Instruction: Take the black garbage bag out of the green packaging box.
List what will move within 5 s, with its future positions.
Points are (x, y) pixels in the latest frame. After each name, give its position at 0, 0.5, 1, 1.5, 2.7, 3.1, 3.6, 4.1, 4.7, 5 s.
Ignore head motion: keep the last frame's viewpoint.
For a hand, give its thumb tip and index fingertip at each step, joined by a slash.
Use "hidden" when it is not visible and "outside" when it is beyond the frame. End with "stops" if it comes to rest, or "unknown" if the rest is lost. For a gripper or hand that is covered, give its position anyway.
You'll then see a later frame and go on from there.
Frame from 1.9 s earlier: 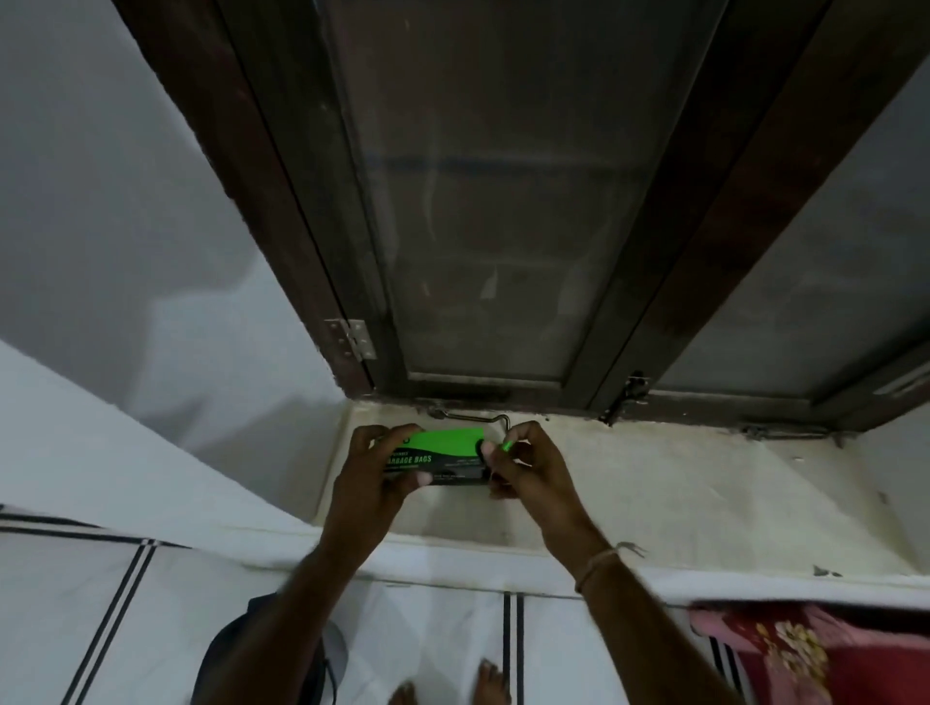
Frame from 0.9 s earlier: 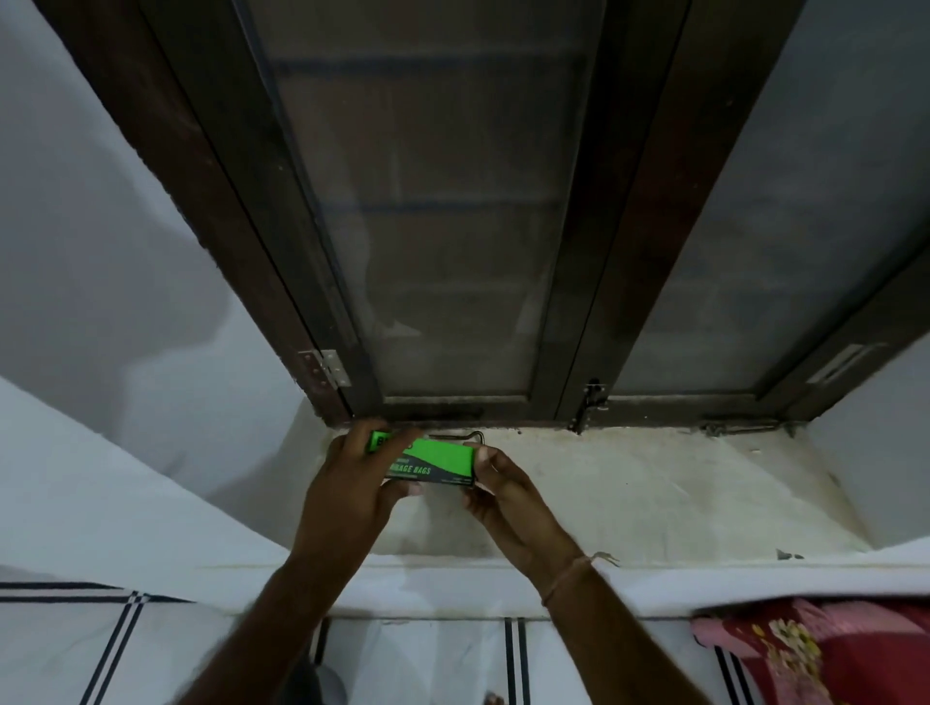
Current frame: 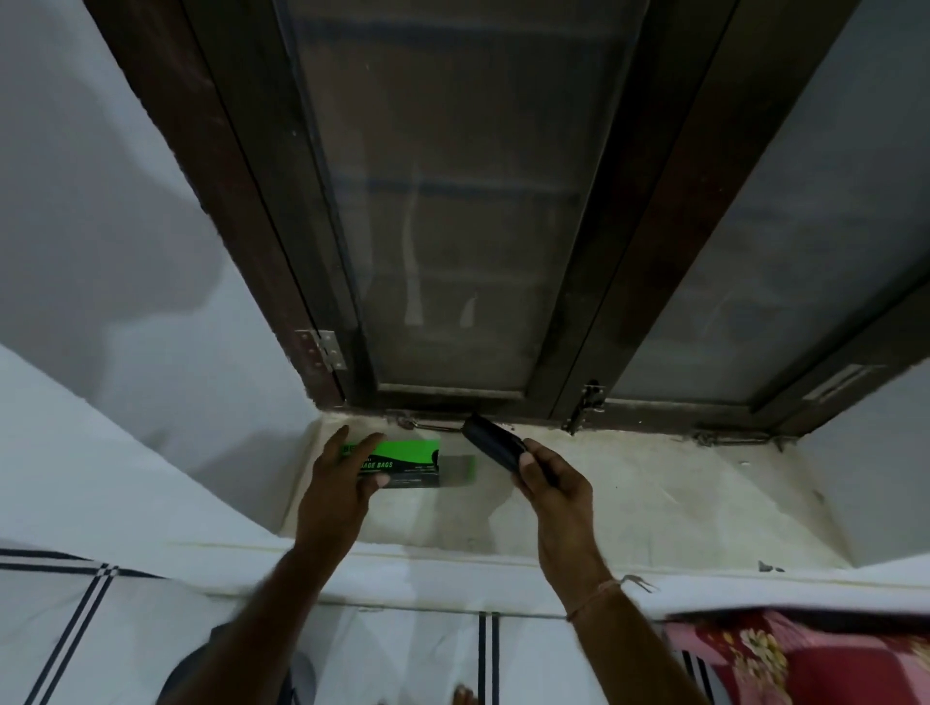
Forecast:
roll of black garbage bags: (509, 451) (434, 491) (420, 532) (378, 535) (354, 544) (343, 541) (352, 542) (355, 542) (363, 535) (358, 522)
single black garbage bag: hidden hidden (461, 505) (438, 518) (413, 537) (410, 539) (421, 538) (421, 536) stops
left hand: (380, 480)/(375, 438) (419, 461)/(431, 455) (407, 474)/(435, 479) (376, 489)/(417, 488) (345, 498)/(391, 499) (336, 493)/(384, 491) (338, 492)/(387, 494) (345, 490)/(387, 490) (350, 488)/(393, 488) (346, 476)/(395, 478)
right hand: (525, 456)/(525, 446) (444, 479)/(441, 463) (469, 475)/(449, 470) (458, 476)/(442, 477) (421, 490)/(401, 488) (414, 500)/(409, 499) (411, 500)/(408, 495) (406, 497)/(404, 492) (408, 486)/(402, 484) (417, 469)/(399, 477)

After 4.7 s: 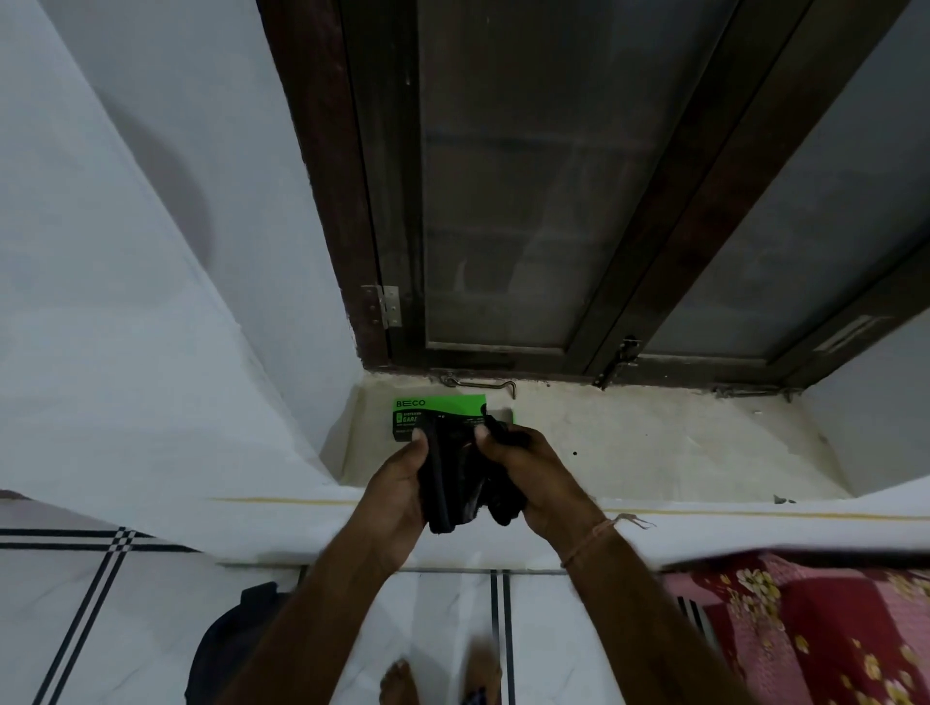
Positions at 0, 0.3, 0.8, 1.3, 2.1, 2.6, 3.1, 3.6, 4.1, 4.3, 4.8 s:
green and black garbage bag box: (437, 410) (437, 410) (437, 410) (437, 410) (437, 410) (437, 410) (437, 410) (437, 410) (443, 413) (453, 409) (466, 414)
roll of black garbage bags: (436, 474) (430, 463) (439, 466) (437, 465) (454, 481) (439, 478) (428, 466) (473, 439) (543, 419) (547, 422) hidden
single black garbage bag: (493, 468) (489, 466) (498, 461) (503, 465) (506, 474) (513, 473) (526, 463) (521, 497) (581, 468) (584, 462) (546, 447)
left hand: (424, 431)/(458, 433) (420, 420)/(458, 425) (429, 424)/(464, 431) (421, 425)/(459, 430) (436, 438)/(475, 438) (423, 438)/(455, 431) (412, 424)/(443, 436) (443, 412)/(454, 413) (453, 450)/(430, 388) (450, 431)/(440, 390) (470, 438)/(452, 400)
right hand: (476, 428)/(465, 430) (486, 412)/(464, 422) (489, 422)/(476, 423) (487, 426)/(476, 427) (480, 438)/(467, 437) (494, 448)/(503, 437) (517, 409)/(503, 430) (480, 454)/(479, 432) (570, 430)/(561, 425) (561, 429)/(558, 420) (530, 425)/(525, 407)

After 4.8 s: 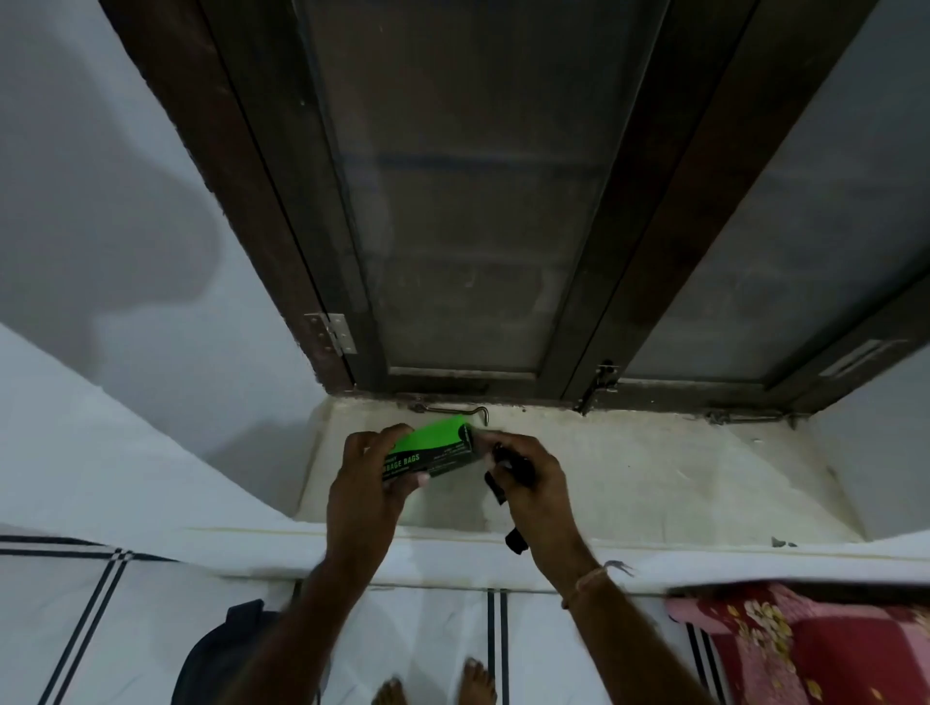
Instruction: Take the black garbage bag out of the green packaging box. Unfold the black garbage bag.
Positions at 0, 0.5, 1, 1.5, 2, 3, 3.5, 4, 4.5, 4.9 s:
green and black garbage bag box: (421, 449) (422, 457) (419, 461) (408, 454) stops
single black garbage bag: (507, 487) (501, 490) (499, 494) (489, 512) (426, 585) outside outside outside outside outside
left hand: (425, 475)/(408, 433) (423, 482)/(406, 439) (420, 485)/(407, 439) (409, 488)/(389, 427) (413, 549)/(417, 548) outside outside outside outside outside
right hand: (491, 461)/(486, 442) (484, 455)/(481, 434) (477, 468)/(473, 433) (467, 453)/(458, 454) (434, 499)/(396, 503) outside outside outside outside outside

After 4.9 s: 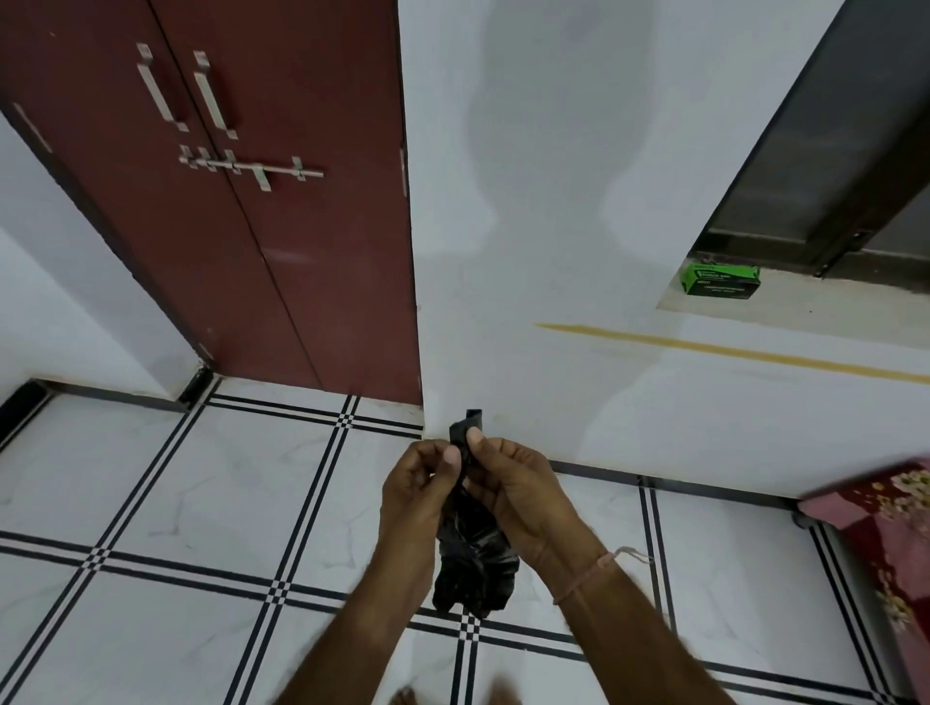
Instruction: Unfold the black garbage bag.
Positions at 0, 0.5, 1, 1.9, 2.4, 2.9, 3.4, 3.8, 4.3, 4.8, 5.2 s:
single black garbage bag: (471, 538) (471, 479) (486, 497) (501, 493) (482, 475) (474, 489) (472, 490) (464, 479) (489, 475) (495, 525) (491, 514)
left hand: (459, 448)/(464, 455) (426, 460)/(442, 454) (389, 428)/(453, 446) (507, 466)/(506, 464) (443, 452)/(462, 458) (401, 464)/(437, 470) (413, 444)/(430, 454) (411, 458)/(414, 481) (414, 435)/(424, 443) (414, 459)/(431, 474) (409, 435)/(440, 447)
right hand: (470, 434)/(460, 450) (523, 418)/(490, 436) (520, 391)/(519, 424) (499, 440)/(498, 460) (536, 428)/(520, 441) (565, 430)/(549, 449) (525, 421)/(521, 453) (518, 453)/(532, 477) (531, 482)/(533, 493) (545, 420)/(552, 441) (552, 464)/(552, 465)

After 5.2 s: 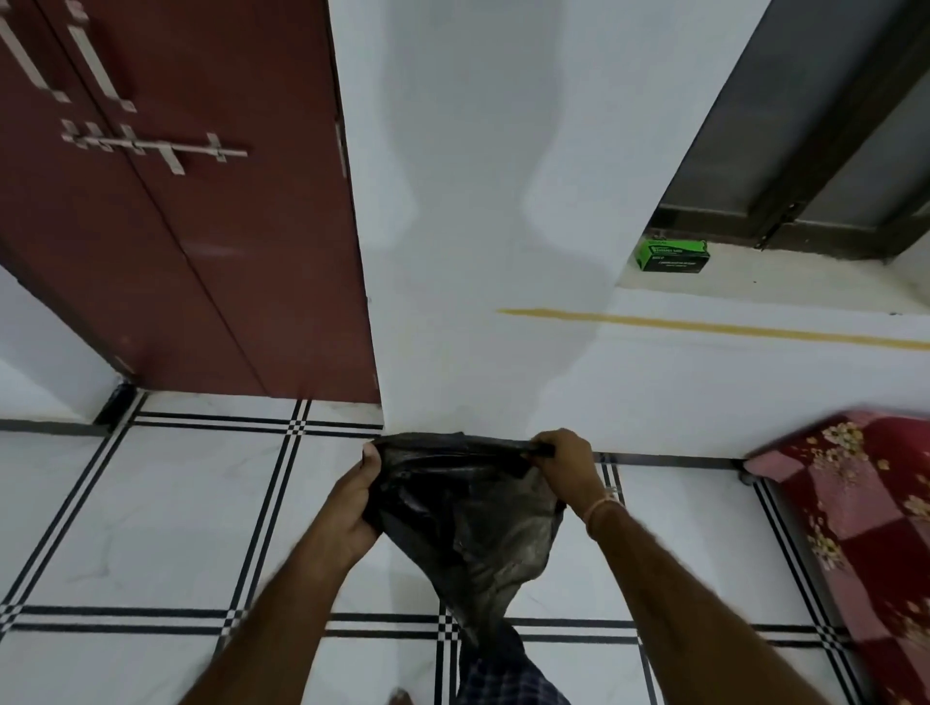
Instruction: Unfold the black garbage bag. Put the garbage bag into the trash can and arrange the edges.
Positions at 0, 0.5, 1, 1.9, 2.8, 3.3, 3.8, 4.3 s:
single black garbage bag: (468, 516) (476, 483) (479, 480) (454, 483) (461, 480) (464, 482) (464, 490) (466, 497)
left hand: (371, 441)/(407, 450) (413, 459)/(422, 470) (432, 471)/(444, 474) (408, 479)/(415, 470) (415, 505)/(423, 491) (425, 497)/(422, 495) (417, 522)/(424, 524) (414, 530)/(424, 524)
right hand: (528, 456)/(527, 457) (535, 427)/(536, 425) (526, 447)/(526, 444) (507, 456)/(504, 451) (501, 466)/(491, 472) (502, 486)/(506, 492) (519, 494)/(519, 486) (527, 507)/(524, 504)

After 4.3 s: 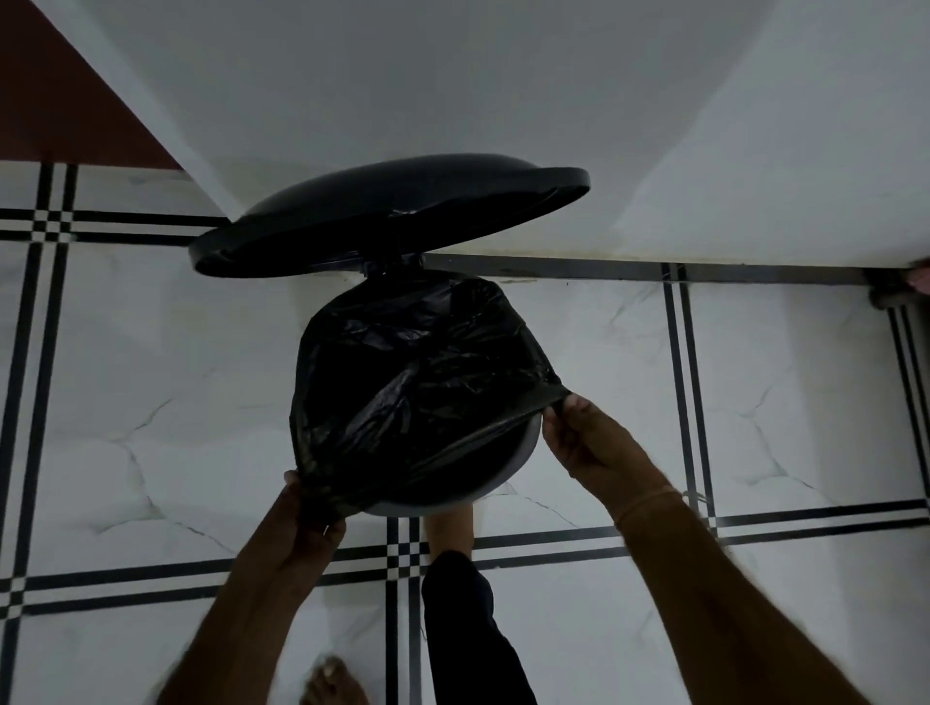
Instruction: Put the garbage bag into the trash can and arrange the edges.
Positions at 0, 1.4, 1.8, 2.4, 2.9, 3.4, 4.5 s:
single black garbage bag: (418, 390) (419, 389) (421, 390) (436, 381) (435, 383) (411, 392) (419, 394)
left hand: (299, 468)/(313, 471) (296, 353)/(315, 365) (257, 356)/(303, 369) (283, 437)/(321, 422) (271, 432)/(306, 461) (262, 411)/(265, 404) (287, 405)/(308, 391)
right hand: (562, 401)/(558, 399) (495, 277)/(493, 315) (537, 290)/(534, 311) (377, 408)/(389, 388) (405, 383)/(412, 370) (476, 313)/(493, 278) (518, 305)/(511, 331)

